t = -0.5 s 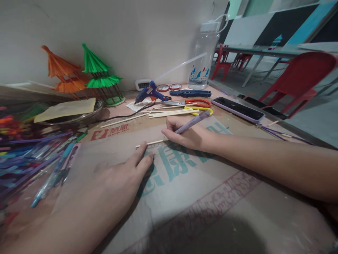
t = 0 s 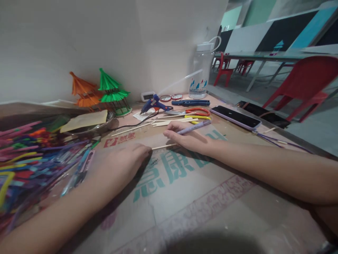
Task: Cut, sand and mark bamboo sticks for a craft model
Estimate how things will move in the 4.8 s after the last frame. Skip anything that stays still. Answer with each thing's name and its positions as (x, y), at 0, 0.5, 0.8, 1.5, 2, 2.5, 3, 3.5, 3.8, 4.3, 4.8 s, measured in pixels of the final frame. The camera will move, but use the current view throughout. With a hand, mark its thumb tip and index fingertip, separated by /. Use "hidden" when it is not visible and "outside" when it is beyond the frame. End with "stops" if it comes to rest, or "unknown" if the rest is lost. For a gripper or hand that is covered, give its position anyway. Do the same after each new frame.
purple pen: (192, 128) (193, 121) (188, 132) (188, 150) (191, 144) (194, 139) (183, 153) stops
thin bamboo stick: (163, 147) (134, 126) (134, 131) stops
thin bamboo stick: hidden hidden (171, 122) (155, 149) (160, 147) (165, 143) (159, 148) stops
left hand: (143, 157)/(148, 156) (120, 134)/(120, 137) (136, 146)/(136, 148) (135, 176)/(148, 166) (135, 176)/(148, 166) (134, 175)/(147, 166) (139, 176)/(150, 164) stops
right hand: (163, 133)/(167, 137) (178, 114)/(178, 117) (183, 122)/(181, 125) (162, 145)/(158, 145) (168, 143)/(166, 144) (171, 142)/(172, 143) (161, 148)/(156, 150) stops

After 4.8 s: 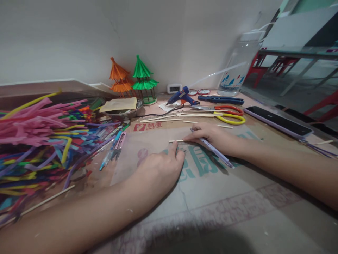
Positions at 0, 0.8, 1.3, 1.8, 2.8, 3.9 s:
purple pen: (215, 151) (224, 133) (230, 125) (220, 145) stops
left hand: (167, 162)/(176, 154) (165, 160)/(176, 157) (168, 159)/(177, 153) (167, 158)/(177, 149) (181, 159)/(193, 145) (188, 157)/(192, 144)
right hand: (190, 140)/(182, 142) (195, 129)/(188, 132) (197, 128)/(205, 133) (194, 139)/(189, 139) (193, 141)/(186, 142) (195, 142)/(187, 144)

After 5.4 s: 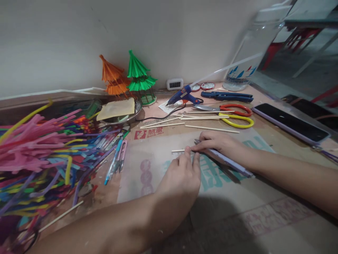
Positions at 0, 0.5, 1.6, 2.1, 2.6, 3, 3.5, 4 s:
purple pen: (224, 159) (245, 147) (237, 143) (237, 144) (237, 144) (237, 143) (237, 142) (253, 136)
left hand: (190, 168)/(196, 154) (184, 170)/(195, 155) (186, 171)/(197, 155) (186, 170)/(199, 154) (185, 171)/(197, 154) (185, 170)/(197, 155) (183, 170)/(196, 156) (181, 170)/(196, 156)
right hand: (198, 152)/(190, 151) (208, 141)/(213, 142) (204, 143)/(214, 146) (204, 143)/(215, 147) (204, 143)/(215, 147) (204, 142)/(215, 146) (204, 141)/(214, 145) (213, 129)/(215, 133)

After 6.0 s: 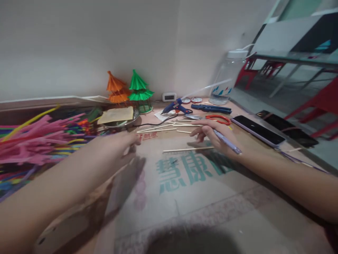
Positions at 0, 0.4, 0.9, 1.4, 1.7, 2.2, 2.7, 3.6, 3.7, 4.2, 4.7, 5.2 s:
purple pen: (225, 140) (222, 139) (198, 157) (201, 157) (202, 157) (201, 154) (200, 155) (199, 158) (198, 158) (205, 142) (201, 140) (217, 129)
left hand: (134, 149)/(136, 149) (191, 139)/(196, 134) (179, 152)/(178, 154) (178, 151)/(177, 155) (177, 149)/(178, 155) (178, 151)/(178, 154) (178, 151)/(177, 155) (178, 150)/(177, 154) (178, 150)/(178, 154) (156, 140)/(154, 141) unknown
right hand: (199, 127)/(190, 126) (195, 135)/(196, 135) (192, 150)/(191, 152) (190, 150)/(190, 152) (192, 151)/(190, 152) (189, 148)/(190, 150) (190, 150)/(190, 151) (192, 151)/(190, 153) (192, 150)/(190, 153) (189, 137)/(193, 139) (189, 137)/(191, 138) (206, 128)/(206, 128)

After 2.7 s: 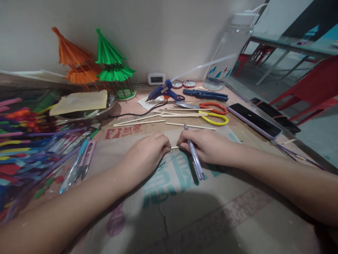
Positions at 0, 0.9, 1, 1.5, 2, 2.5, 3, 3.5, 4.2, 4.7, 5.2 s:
purple pen: (193, 153) (192, 156) (191, 156) (201, 138) (195, 135) (214, 121) (221, 125) (215, 126) (196, 151) stops
thin bamboo stick: (175, 147) (174, 148) (173, 148) (175, 150) (175, 150) (186, 146) (183, 143) (184, 145) (171, 148) (169, 147) (168, 148)
small clear ruler: (166, 164) (166, 164) (166, 164) (166, 164) (166, 164) (166, 164) (166, 164) (166, 164) (164, 158) (161, 156) (162, 156)
left hand: (167, 148)/(167, 152) (168, 147)/(167, 151) (167, 147)/(167, 151) (137, 138)/(137, 138) unknown
right hand: (183, 147)/(182, 148) (185, 148)/(182, 150) (184, 148)/(182, 150) (181, 132)/(186, 134) (181, 131)/(183, 133) (201, 120)/(201, 120) (202, 122)/(209, 123) (209, 127)/(208, 126) (181, 147)/(176, 147) (179, 147)/(173, 147) (178, 149)/(171, 148)

